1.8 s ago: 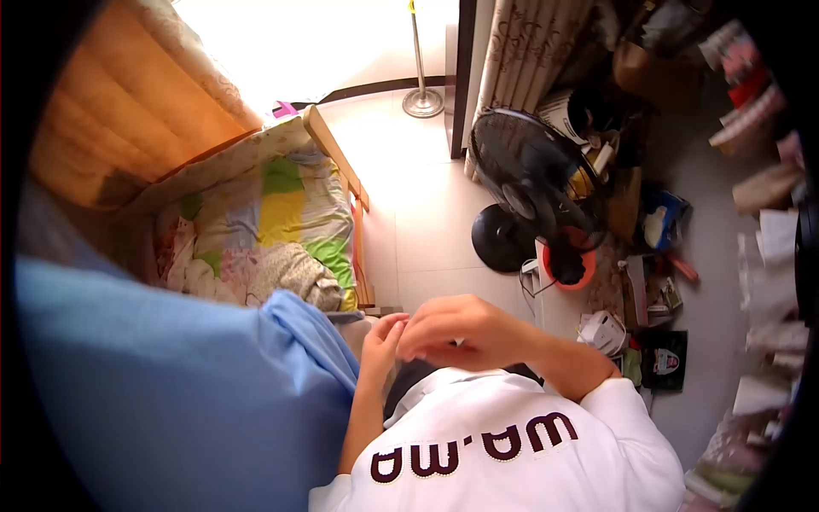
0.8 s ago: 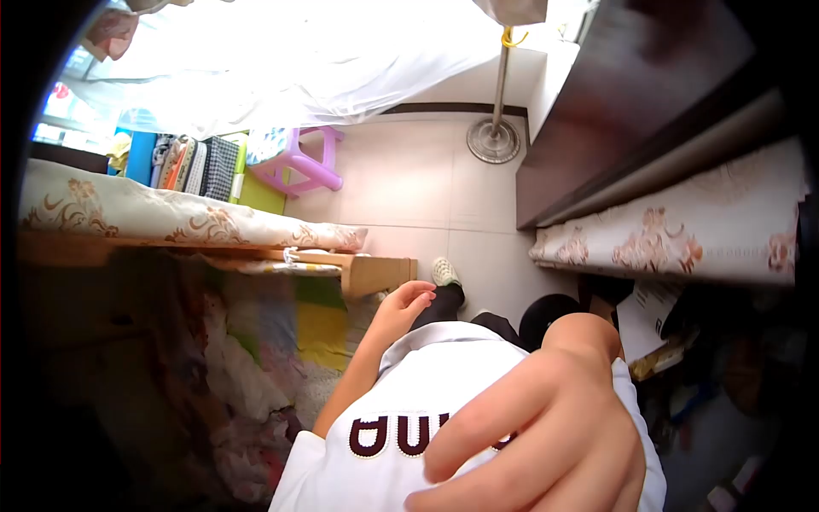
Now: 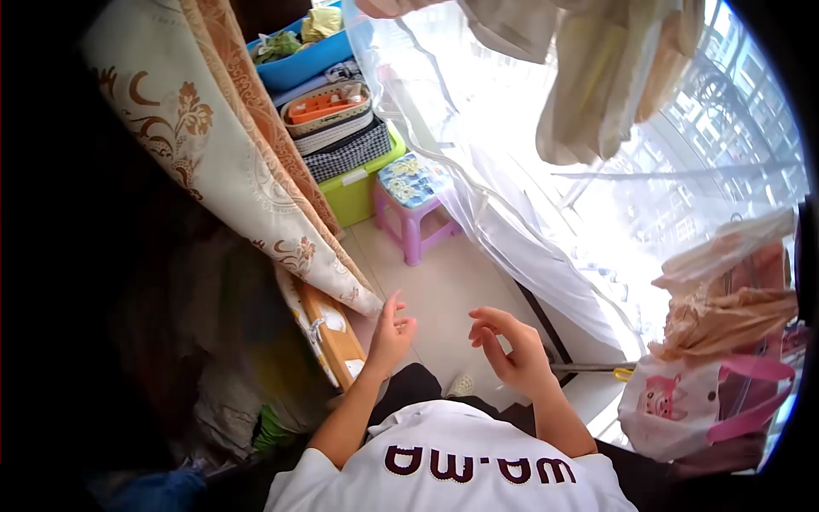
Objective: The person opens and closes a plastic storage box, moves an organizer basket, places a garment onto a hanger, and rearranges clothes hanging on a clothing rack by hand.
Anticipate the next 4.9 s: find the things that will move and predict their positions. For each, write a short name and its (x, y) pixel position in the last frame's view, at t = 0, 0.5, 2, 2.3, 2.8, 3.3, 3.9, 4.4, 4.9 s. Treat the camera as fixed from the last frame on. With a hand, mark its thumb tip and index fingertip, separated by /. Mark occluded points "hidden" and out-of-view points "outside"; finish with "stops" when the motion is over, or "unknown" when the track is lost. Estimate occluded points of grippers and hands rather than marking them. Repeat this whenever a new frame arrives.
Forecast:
brown and cream patterned curtain: (237, 147) (206, 113) (241, 79) (235, 94) (341, 217) stops
purple and clear box lid with orange handle: hidden hidden hidden hidden hidden hidden (326, 243) (312, 261) (332, 258)
left hand: (413, 324)/(397, 294) (294, 195)/(262, 193) (274, 158)/(262, 161) (281, 188)/(270, 184) (364, 287)/(358, 288) (412, 312)/(410, 316) (395, 298)/(393, 298) (309, 291)/(311, 295) (348, 271)/(348, 269)
right hand: (483, 336)/(473, 316) (314, 210)/(305, 156) (221, 74)/(214, 68) (312, 179)/(305, 179) (404, 235)/(405, 238) (455, 286)/(454, 292) (404, 290)/(403, 291) (387, 266)/(384, 267) (360, 256)/(359, 255)

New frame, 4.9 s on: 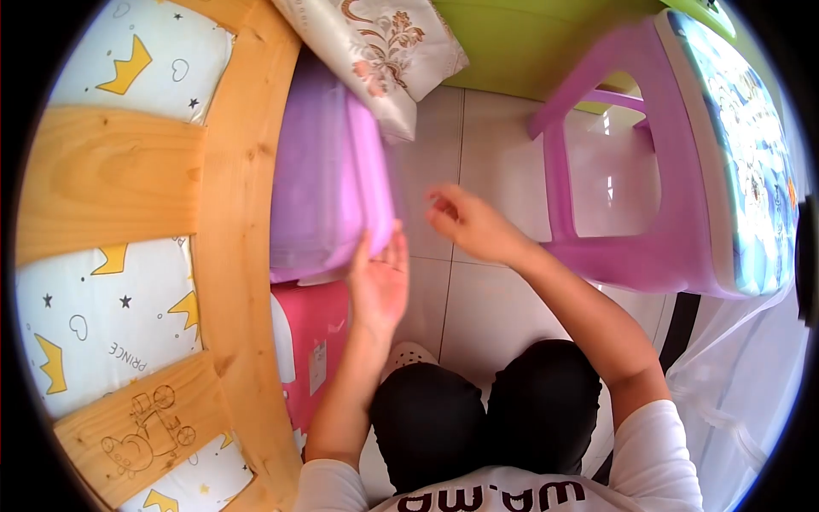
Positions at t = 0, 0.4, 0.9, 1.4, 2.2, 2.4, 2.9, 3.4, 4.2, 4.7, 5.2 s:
purple plastic storage box: (339, 192) (364, 198) (371, 197) (369, 210) (492, 270) (529, 321) (529, 321) (504, 220) (494, 214) (489, 211) (484, 211)
purple and clear box lid with orange handle: (326, 179) (350, 173) (358, 169) (355, 183) (467, 226) (461, 217) (443, 174) (412, 144) (416, 139) (422, 148) (428, 159)
purple plastic stool with floral seat: (665, 166) (665, 166) (709, 185) (697, 230) stops
left hand: (366, 237)/(375, 224) (386, 304)/(384, 271) (317, 296)/(299, 280) (355, 303)/(344, 295) (427, 316)/(422, 321) (422, 317)/(397, 311) (432, 301)/(411, 268) (429, 297)/(391, 259) (431, 298)/(392, 259) (433, 299)/(395, 258) (436, 299)/(399, 263)
right hand: (427, 215)/(428, 198) (485, 178)/(491, 157) (565, 223)/(561, 208) (468, 215)/(465, 212) (579, 273)/(559, 256) (606, 246)/(571, 209) (519, 281)/(509, 252) (487, 305)/(487, 295) unknown

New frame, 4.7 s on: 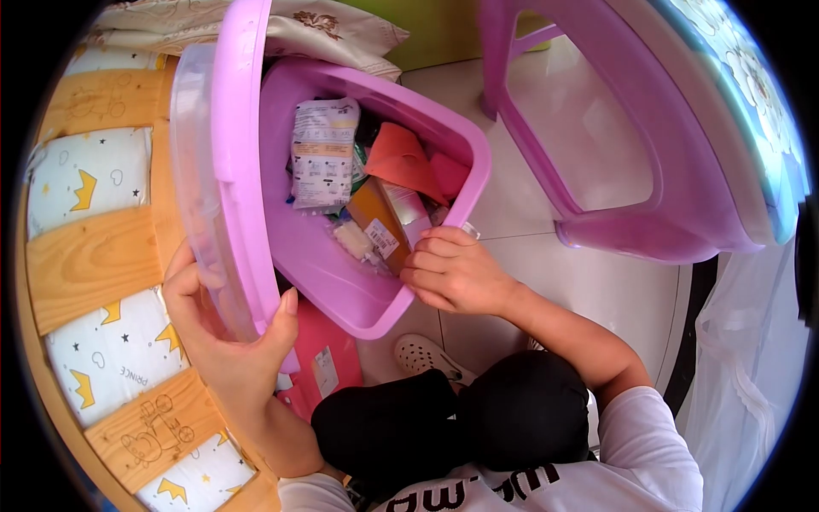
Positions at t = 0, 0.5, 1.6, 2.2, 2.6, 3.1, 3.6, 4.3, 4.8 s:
purple plastic storage box: (362, 195) (360, 196) (362, 195) (369, 197) (377, 205) (347, 202) (331, 206) (280, 193) (270, 194)
purple and clear box lid with orange handle: (230, 179) (235, 186) (246, 184) (270, 177) (340, 185) (332, 184) (306, 191) (255, 181) (248, 177)
left hand: (285, 296)/(217, 272) (288, 296)/(219, 275) (296, 298)/(226, 274) (302, 298)/(236, 275) (384, 294)/(366, 274) (413, 286)/(409, 270) (405, 304)/(390, 259) (403, 429)/(397, 379) (400, 427)/(402, 381)
right hand: (422, 288)/(411, 277) (422, 288)/(411, 277) (422, 287)/(412, 276) (428, 288)/(414, 274) (509, 222)/(490, 218) (479, 218)/(461, 211) (426, 218)/(442, 198) (286, 221)/(288, 216) (285, 156)/(296, 153)

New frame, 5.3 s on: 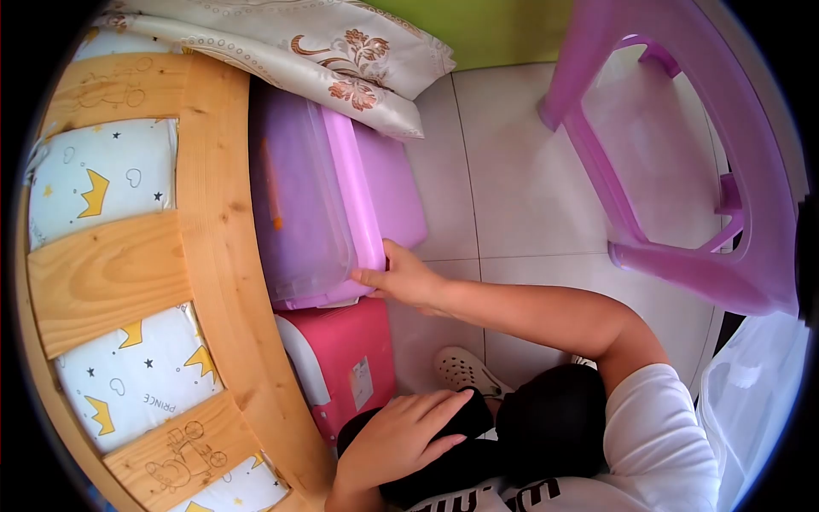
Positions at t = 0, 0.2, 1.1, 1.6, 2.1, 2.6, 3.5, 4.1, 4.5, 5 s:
purple plastic storage box: (358, 205) (348, 191) (305, 141) (305, 141) hidden hidden hidden hidden hidden hidden
purple and clear box lid with orange handle: (314, 202) (300, 190) (276, 142) hidden hidden hidden hidden hidden hidden hidden
left hand: (462, 440)/(468, 397) (459, 430)/(462, 385) (490, 465)/(505, 428) (513, 407)/(522, 383) outside outside unknown
right hand: (353, 272)/(356, 255) (328, 264)/(333, 244) (379, 267)/(394, 273) (544, 465)/(558, 451) outside unknown

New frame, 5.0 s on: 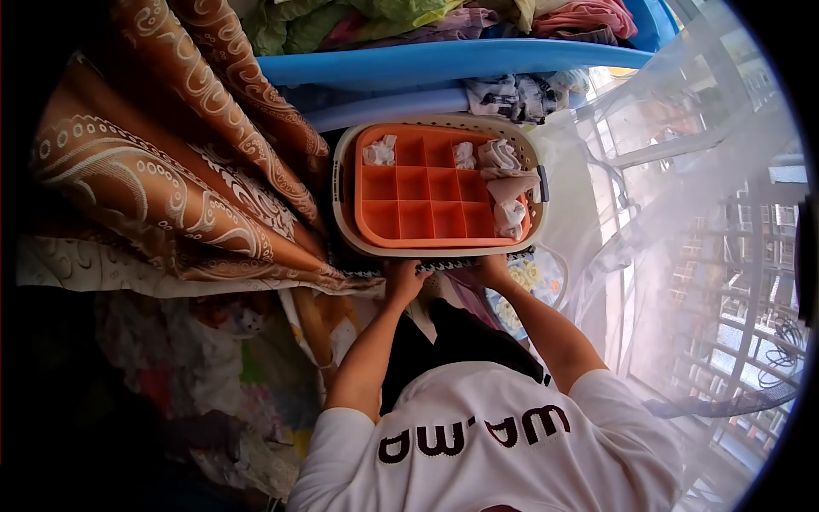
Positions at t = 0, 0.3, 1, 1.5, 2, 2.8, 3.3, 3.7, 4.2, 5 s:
stack of baskets with orange divided organizer: (440, 187) (440, 187) (440, 187) (436, 187) (440, 190) (443, 191) (441, 189) (443, 189) (444, 199) (569, 334)
left hand: (430, 272)/(418, 263) (426, 270)/(419, 261) (420, 272)/(414, 265) (343, 211)/(328, 207) (350, 216)/(342, 204) (346, 214)/(345, 205) (339, 196)/(349, 190) (344, 194)/(355, 183) (336, 217)/(347, 203) (459, 311)/(450, 299)
right hand: (464, 266)/(466, 247) (458, 267)/(455, 253) (461, 273)/(458, 257) (527, 191)/(516, 190) (545, 183)/(518, 184) (553, 194)/(525, 191) (535, 187)/(520, 186) (537, 177)/(518, 176) (538, 207)/(525, 200) (657, 335)/(645, 321)

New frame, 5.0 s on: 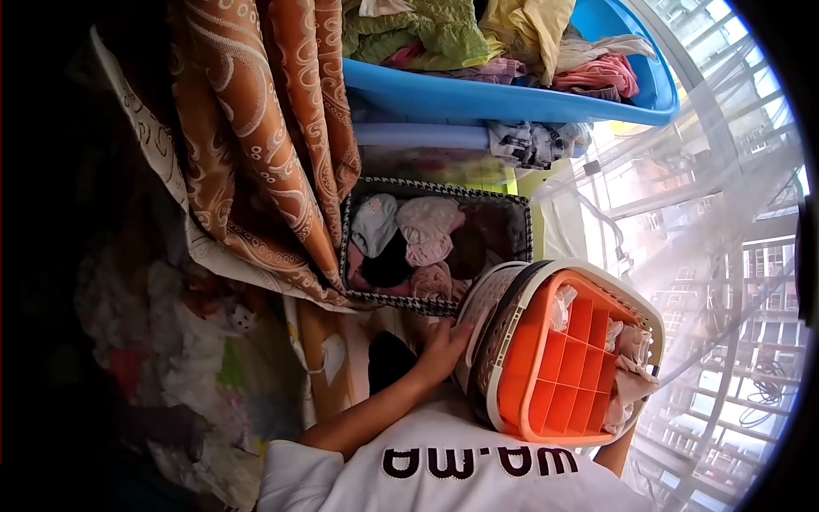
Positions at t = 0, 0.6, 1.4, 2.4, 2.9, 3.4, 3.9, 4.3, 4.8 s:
stack of baskets with orange divided organizer: (566, 355) (577, 369) (475, 246) (452, 214) stops
left hand: (466, 326)/(455, 318) (489, 331)/(474, 322) (361, 238)/(378, 225) unknown
right hand: (646, 355)/(635, 345) (646, 373)/(633, 362) (566, 245)/(547, 242) unknown

